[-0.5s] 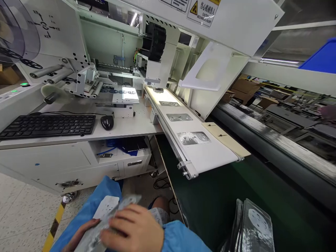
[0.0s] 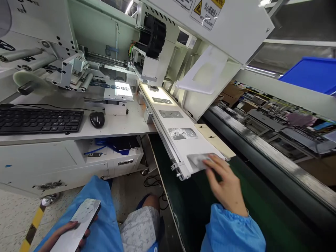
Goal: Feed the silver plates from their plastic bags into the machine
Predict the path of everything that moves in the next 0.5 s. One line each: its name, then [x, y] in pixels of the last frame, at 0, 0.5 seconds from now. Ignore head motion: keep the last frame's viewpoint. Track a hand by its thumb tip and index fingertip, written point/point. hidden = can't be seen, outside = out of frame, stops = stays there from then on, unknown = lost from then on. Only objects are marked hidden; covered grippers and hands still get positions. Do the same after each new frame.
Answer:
right hand: [209, 168]/[206, 158] [197, 165]/[197, 157]

